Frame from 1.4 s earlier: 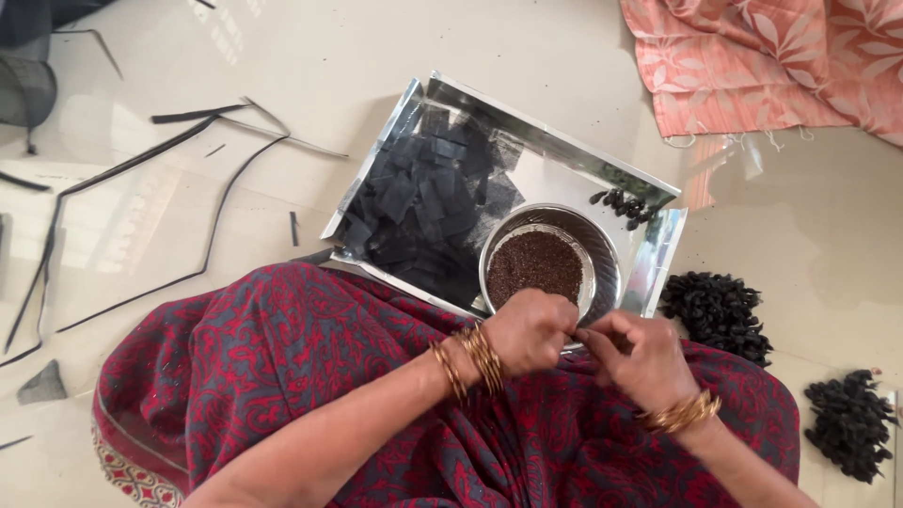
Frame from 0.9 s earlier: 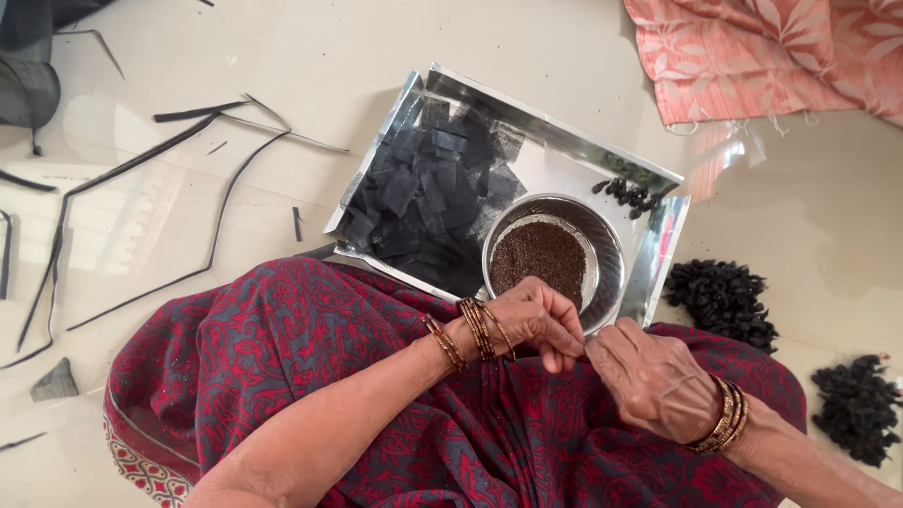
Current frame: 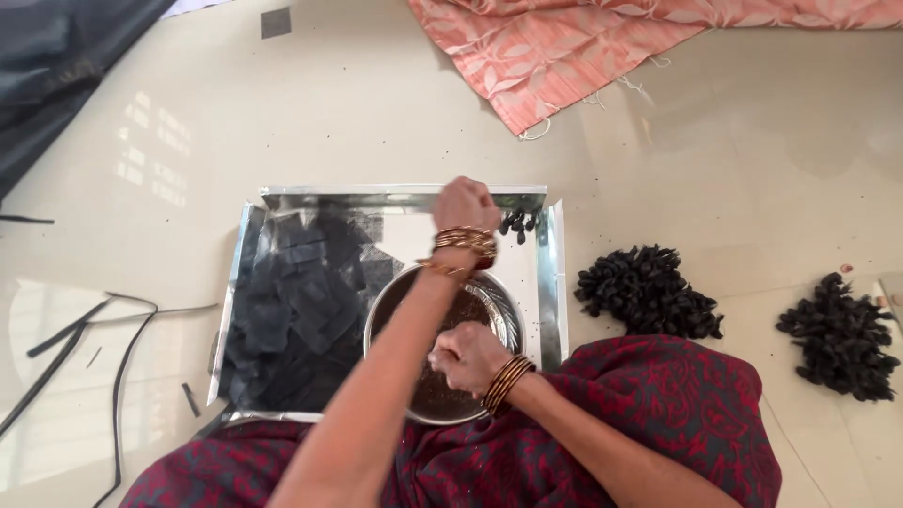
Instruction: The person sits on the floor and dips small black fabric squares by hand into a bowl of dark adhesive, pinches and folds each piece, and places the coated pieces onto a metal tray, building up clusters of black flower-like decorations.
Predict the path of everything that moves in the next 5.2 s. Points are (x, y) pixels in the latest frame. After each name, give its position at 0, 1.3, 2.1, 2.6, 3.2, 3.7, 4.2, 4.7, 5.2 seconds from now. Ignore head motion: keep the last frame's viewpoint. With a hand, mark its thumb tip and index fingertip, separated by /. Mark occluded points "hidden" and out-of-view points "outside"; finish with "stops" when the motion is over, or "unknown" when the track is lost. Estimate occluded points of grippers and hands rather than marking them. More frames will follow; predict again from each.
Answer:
black fabric square: hidden hidden (226, 334) (247, 329) (263, 341) (259, 342) (272, 347) (322, 362) (228, 355)
left hand: (482, 211)/(485, 213) (327, 332)/(315, 325) (221, 320)/(206, 319) (241, 331)/(235, 320) (241, 340)/(228, 334) (237, 339)/(233, 340) (254, 332)/(262, 335) (310, 340)/(320, 327) (242, 317)/(227, 328)
right hand: (434, 358)/(440, 370) (409, 390)/(397, 380) (428, 379)/(431, 374) (428, 377)/(423, 376) (432, 355)/(430, 354) (424, 370)/(424, 367) (420, 370)/(421, 367) (425, 361)/(426, 356) (428, 357)/(428, 352)

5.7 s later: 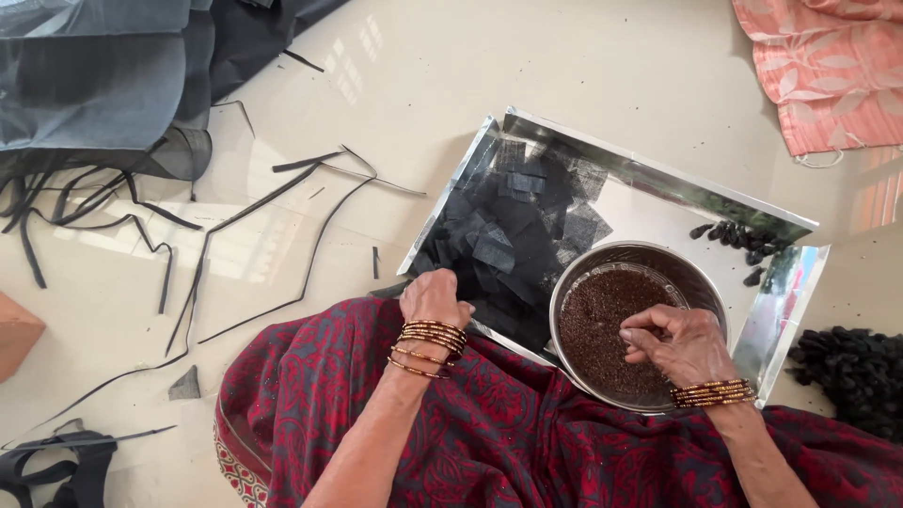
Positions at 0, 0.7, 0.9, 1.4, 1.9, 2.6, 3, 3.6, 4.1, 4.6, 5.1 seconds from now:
black fabric square: hidden (518, 295) (584, 300) (621, 320) (616, 329) (621, 312) (630, 314) (627, 310) (631, 322) stops
left hand: (467, 309)/(448, 295) (499, 290)/(492, 277) (560, 293)/(555, 271) (611, 311)/(617, 303) (618, 326)/(622, 320) (604, 306)/(611, 296) (611, 304)/(612, 303) (603, 297)/(605, 301) (609, 304)/(618, 300) (607, 306)/(617, 304) (601, 304)/(613, 303)
right hand: (624, 331)/(624, 327) (630, 328)/(631, 327) (631, 328)/(631, 324) (653, 312)/(647, 300) (646, 338)/(629, 312) (657, 316)/(656, 328) (651, 315)/(650, 316) (650, 314)/(646, 311) (663, 311)/(651, 306) (654, 316)/(648, 309) (657, 319)/(648, 310)

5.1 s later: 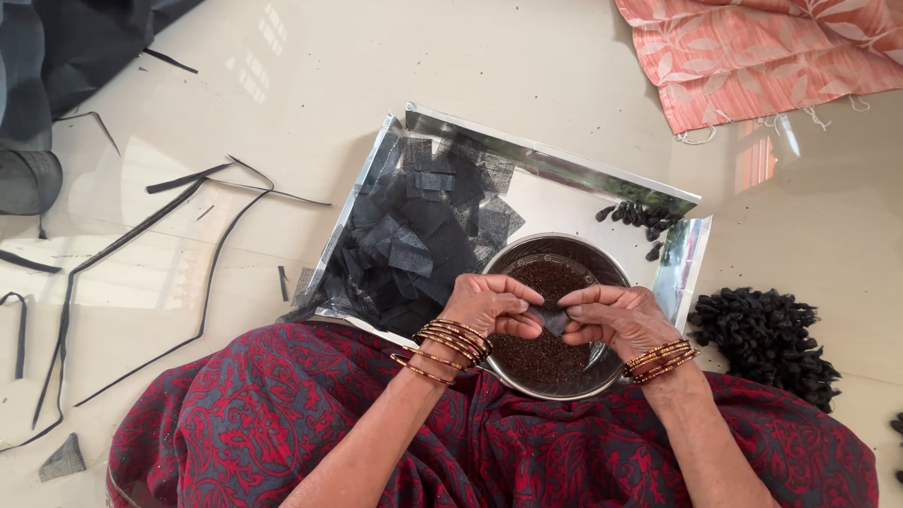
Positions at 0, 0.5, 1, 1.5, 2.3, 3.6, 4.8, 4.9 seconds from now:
black fabric square: (552, 317) (542, 313) (540, 322) (547, 311) (573, 307) (565, 343) (591, 360) (589, 372)
left hand: (524, 300)/(535, 298) (526, 318)/(532, 303) (523, 322)/(529, 319) (536, 306)/(536, 298) (563, 312)/(563, 304) (569, 335)/(571, 329) (566, 363)/(578, 352) (564, 373)/(576, 361)
right hand: (576, 308)/(566, 301) (556, 318)/(550, 306) (553, 329)/(548, 320) (551, 320)/(546, 312) (581, 317)/(577, 308) (593, 372)/(556, 326) (613, 369)/(617, 358) (599, 365)/(614, 364)

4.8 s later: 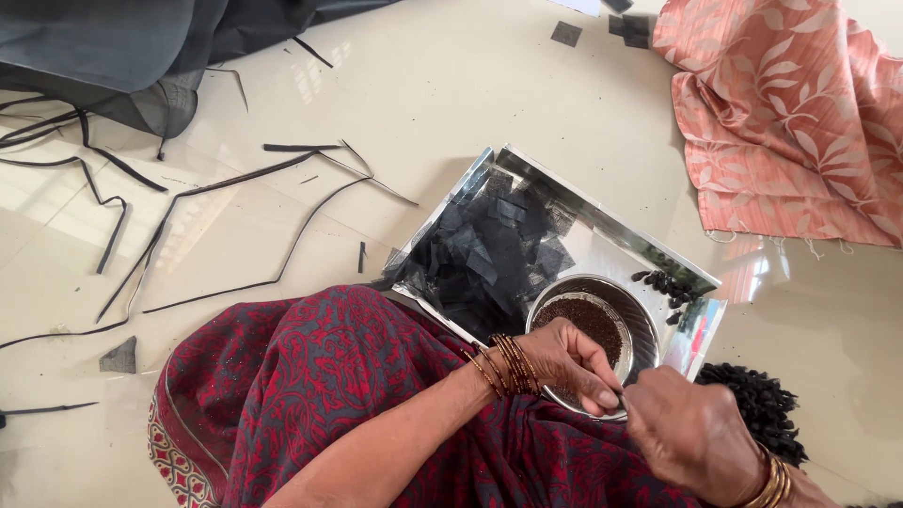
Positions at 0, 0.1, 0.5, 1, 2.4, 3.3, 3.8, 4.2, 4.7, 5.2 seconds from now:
black fabric square: (621, 399) (622, 408) (619, 396) (622, 409) (608, 407) (615, 422) (622, 398) (614, 408) (613, 404) (620, 408)
left hand: (605, 395)/(613, 390) (606, 401)/(614, 395) (608, 392)/(607, 390) (609, 400)/(614, 396) (591, 411)/(591, 413) (590, 428)/(597, 425) (604, 401)/(607, 398) (607, 407)/(612, 407) (606, 402)/(607, 398) (611, 414)/(612, 409)
right hand: (636, 412)/(639, 405) (629, 404)/(639, 408) (618, 421)/(620, 371) (633, 404)/(634, 414) (624, 438)/(631, 386) (613, 425)/(612, 438) (624, 423)/(627, 392) (630, 430)/(622, 395) (620, 411)/(623, 395) (630, 416)/(622, 407)

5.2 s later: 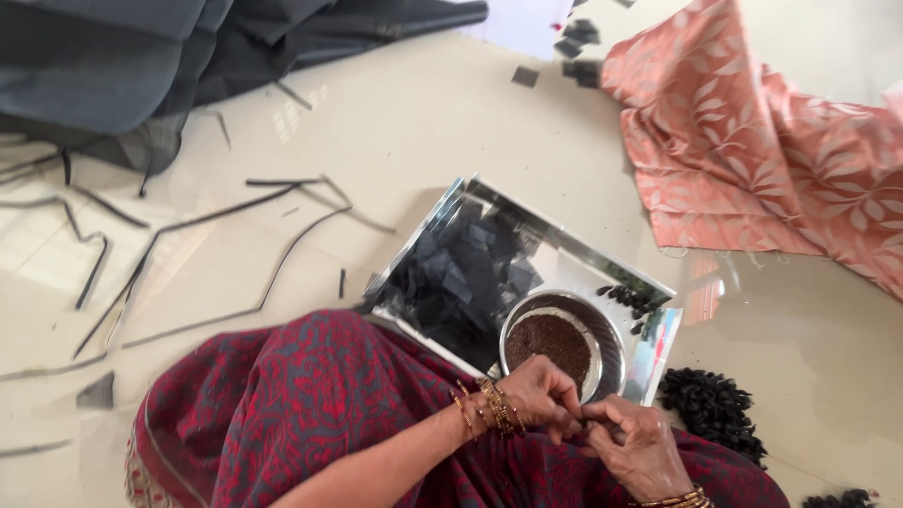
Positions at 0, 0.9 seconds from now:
left hand: (574, 427)/(576, 422) (579, 441)/(596, 419)
right hand: (592, 426)/(584, 419) (601, 452)/(587, 426)

